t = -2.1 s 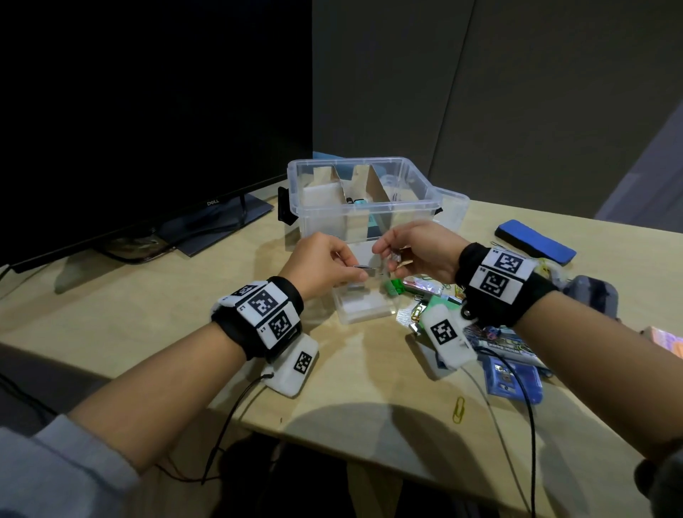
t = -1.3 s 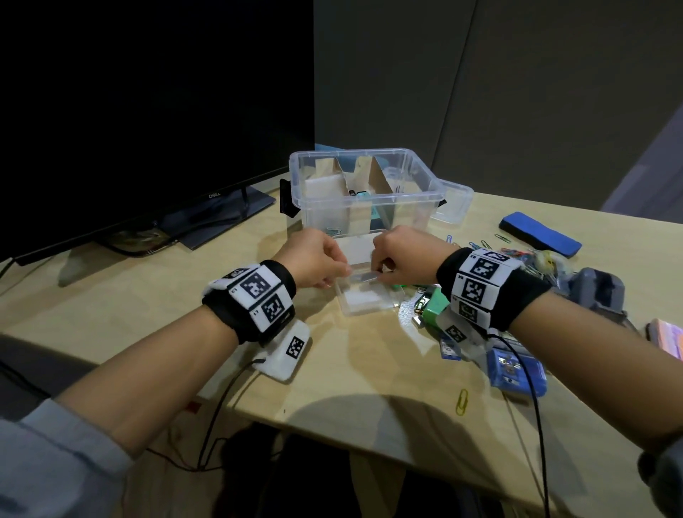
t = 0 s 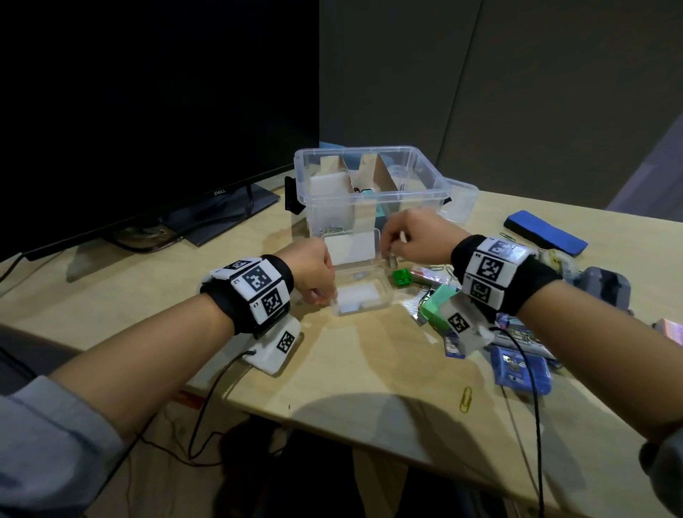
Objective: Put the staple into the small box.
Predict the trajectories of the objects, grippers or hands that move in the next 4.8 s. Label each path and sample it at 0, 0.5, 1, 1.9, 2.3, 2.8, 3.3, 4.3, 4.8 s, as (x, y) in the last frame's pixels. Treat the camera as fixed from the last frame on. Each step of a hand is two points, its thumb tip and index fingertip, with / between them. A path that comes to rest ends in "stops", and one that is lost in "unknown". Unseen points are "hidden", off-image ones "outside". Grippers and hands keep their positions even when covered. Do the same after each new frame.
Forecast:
small clear hinged plastic box: (357, 278) (326, 279) (335, 277) (364, 282) (364, 282) (364, 282) (364, 282) (360, 280) (359, 278)
silver staple strip: (361, 276) (361, 276) (368, 268) (378, 257) (361, 257) (366, 248) (361, 245) (363, 291) (370, 302)
left hand: (332, 297)/(329, 288) (303, 301)/(299, 288) (311, 303)/(304, 289) (354, 253)/(345, 260) (360, 250)/(362, 240) (354, 245)/(353, 246) (356, 247)/(356, 242) (336, 293)/(337, 278) (338, 305)/(339, 292)
right hand: (392, 243)/(381, 251) (377, 279)/(355, 263) (378, 286)/(368, 269) (375, 270)/(376, 250) (366, 260)/(357, 242) (378, 255)/(369, 232) (366, 245)/(362, 241) (369, 285)/(361, 285) (377, 292)/(370, 295)

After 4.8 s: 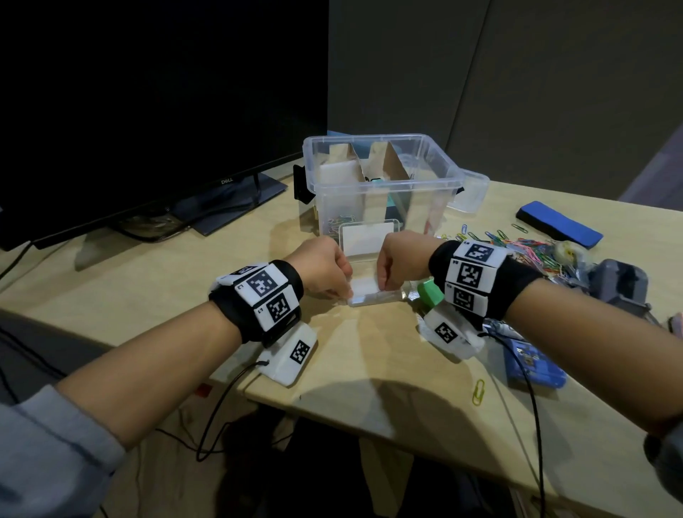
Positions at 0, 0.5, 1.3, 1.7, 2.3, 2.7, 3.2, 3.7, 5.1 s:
silver staple strip: hidden hidden (413, 250) (413, 250) (410, 251) (413, 253) (426, 253) (443, 252) (432, 240)
left hand: (349, 296)/(350, 283) (354, 296)/(350, 281) (379, 289)/(379, 277) (370, 288)/(372, 280) (368, 286)/(369, 280) (368, 284)/(370, 279) (370, 284)/(374, 273) (430, 319)/(413, 293) (409, 259)/(404, 241)
right hand: (388, 284)/(381, 286) (393, 278)/(383, 284) (456, 237)/(437, 239) (425, 246)/(409, 244) (413, 250)/(393, 245) (417, 260)/(420, 257) (432, 258)/(430, 256) (442, 251)/(439, 243) (427, 238)/(419, 234)

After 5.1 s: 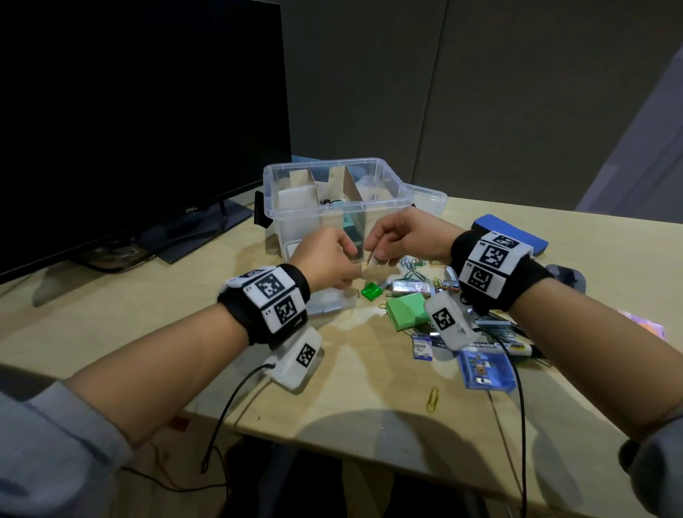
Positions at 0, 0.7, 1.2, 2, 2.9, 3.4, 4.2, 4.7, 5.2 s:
small clear hinged plastic box: (326, 293) (326, 293) (326, 293) (309, 279) (316, 279) (317, 276) stops
silver staple strip: (370, 256) (319, 260) (305, 261) (327, 294) hidden hidden hidden hidden hidden
left hand: (362, 275)/(356, 258) (324, 268)/(326, 258) (319, 270)/(312, 250) (315, 304)/(326, 302) (311, 302)/(328, 297) (312, 299)/(328, 290) (341, 304)/(348, 289) stops
right hand: (378, 255)/(370, 251) (336, 255)/(329, 251) (322, 261)/(316, 257) (339, 292)/(337, 292) (346, 291)/(342, 295) (346, 269)/(337, 282) (460, 261)/(466, 261) (433, 272)/(458, 265) (417, 269)/(427, 265)

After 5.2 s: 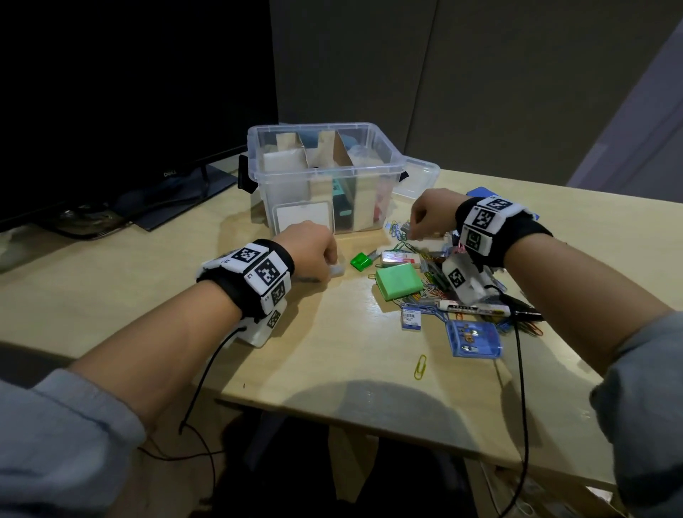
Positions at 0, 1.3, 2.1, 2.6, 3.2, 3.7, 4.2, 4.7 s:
small clear hinged plastic box: (309, 240) (314, 257) stops
silver staple strip: (407, 231) (359, 211) (375, 206) (371, 218) (382, 222) (379, 223) (375, 224) (370, 224)
short silver staple strip: hidden hidden (387, 196) (392, 202) (427, 229) (391, 216) hidden hidden
left hand: (330, 274)/(336, 258) (346, 213)/(352, 209) (362, 215)/(365, 200) (363, 209)/(367, 210) (376, 231)/(383, 218) (371, 233)/(381, 219) (387, 219)/(393, 205) (361, 234)/(371, 220)
right hand: (408, 239)/(419, 236) (369, 209)/(365, 207) (390, 196)/(380, 191) (401, 199)/(392, 192) (430, 218)/(417, 207) (401, 213)/(391, 198) (390, 215)/(381, 184) (427, 204)/(418, 194)

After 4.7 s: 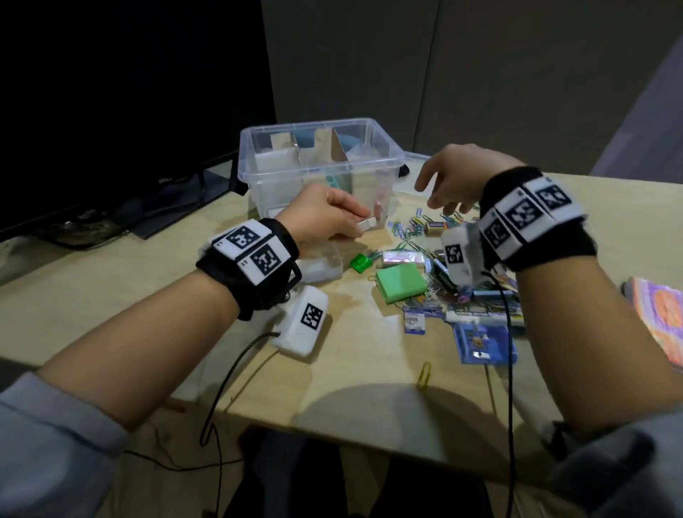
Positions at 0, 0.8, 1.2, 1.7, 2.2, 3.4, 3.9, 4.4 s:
silver staple strip: (367, 223) (371, 226) (369, 234) (365, 239) (351, 236) (293, 226) stops
short silver staple strip: hidden hidden hidden hidden (418, 240) (316, 220) (307, 226) (299, 227)
left hand: (358, 234)/(367, 218) (358, 233)/(372, 221) (356, 243)/(370, 230) (353, 249)/(365, 236) (337, 245)/(351, 231) (287, 240)/(299, 222) (284, 238)/(293, 218) (293, 231)/(294, 208)
right hand: (430, 199)/(419, 189) (459, 242)/(446, 233) (424, 271)/(432, 250) (430, 260)/(423, 250) (421, 263)/(415, 239) (325, 210)/(317, 212) (314, 218)/(307, 219) (297, 226)/(302, 227)

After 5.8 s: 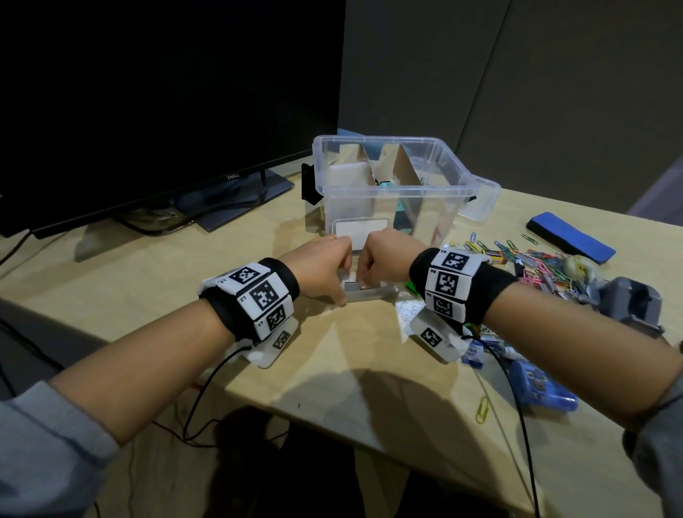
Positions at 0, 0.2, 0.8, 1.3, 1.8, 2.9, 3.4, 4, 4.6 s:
small clear hinged plastic box: (364, 266) (364, 265) (363, 266) (364, 265) (366, 263) (363, 245) stops
silver staple strip: hidden hidden hidden hidden hidden hidden hidden (508, 302) (465, 257)
short silver staple strip: hidden hidden hidden hidden hidden hidden hidden (514, 275) (499, 260)
left hand: (349, 302)/(347, 267) (349, 301)/(345, 269) (354, 300)/(345, 265) (352, 301)/(345, 266) (386, 287)/(380, 256) (509, 277)/(498, 267) (494, 294)/(491, 282) (492, 304)/(507, 288) (456, 241)/(471, 241)
right hand: (363, 279)/(359, 282) (366, 270)/(358, 275) (361, 272)/(346, 282) (370, 271)/(353, 281) (470, 223)/(445, 229) (515, 285)/(511, 275) (513, 281)/(513, 276) (522, 276)/(521, 270) (509, 264)/(502, 261)

